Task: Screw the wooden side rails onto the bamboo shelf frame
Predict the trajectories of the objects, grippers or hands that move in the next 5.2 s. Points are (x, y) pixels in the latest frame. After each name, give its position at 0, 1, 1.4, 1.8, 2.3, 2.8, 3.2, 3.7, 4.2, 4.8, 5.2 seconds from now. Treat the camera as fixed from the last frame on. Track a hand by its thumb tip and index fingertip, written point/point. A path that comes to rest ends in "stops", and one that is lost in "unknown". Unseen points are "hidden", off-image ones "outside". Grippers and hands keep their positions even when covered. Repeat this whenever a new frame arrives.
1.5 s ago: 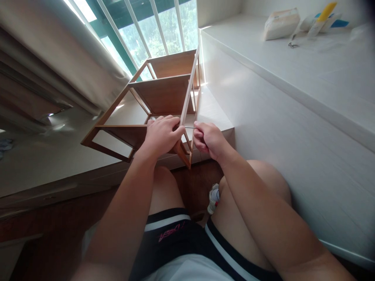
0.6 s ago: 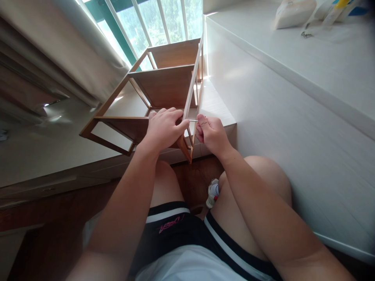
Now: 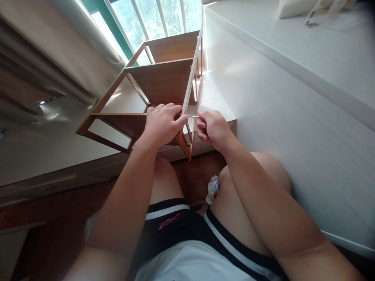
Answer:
small metal hex key: (194, 116) (194, 117) (209, 104) (193, 116) stops
right hand: (198, 109)/(206, 124) (200, 103)/(204, 124) (219, 92)/(218, 116) (196, 107)/(202, 124) (198, 109)/(203, 125) (201, 109)/(204, 124) (198, 109)/(204, 126) (198, 109)/(204, 128) (198, 110)/(205, 127) (198, 111)/(203, 127) (200, 107)/(204, 128)

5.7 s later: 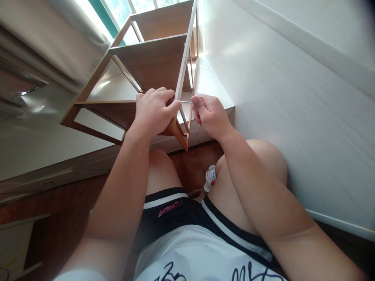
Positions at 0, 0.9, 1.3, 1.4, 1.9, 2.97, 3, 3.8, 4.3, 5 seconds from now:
right hand: (191, 94)/(200, 114) (193, 89)/(198, 114) (192, 95)/(197, 113) (193, 95)/(197, 112) (193, 94)/(195, 111) (194, 87)/(199, 111) (193, 88)/(199, 111) (193, 92)/(195, 113) (192, 87)/(197, 111) (195, 81)/(201, 109)

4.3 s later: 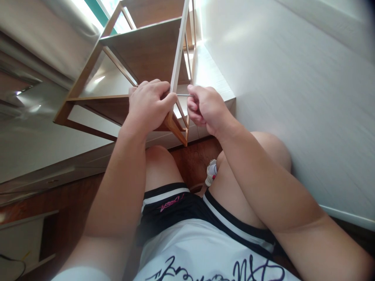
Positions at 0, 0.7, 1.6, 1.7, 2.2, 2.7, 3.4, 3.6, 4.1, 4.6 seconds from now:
left hand: (172, 95)/(170, 106) (172, 94)/(170, 106) (171, 95)/(163, 104) stops
right hand: (187, 76)/(194, 103) (190, 69)/(198, 101) (187, 85)/(197, 105) (187, 87)/(197, 106) (193, 84)/(198, 108) (191, 84)/(198, 104) (191, 86)/(198, 107) (188, 84)/(199, 106) (191, 84)/(199, 107) (189, 86)/(199, 107)

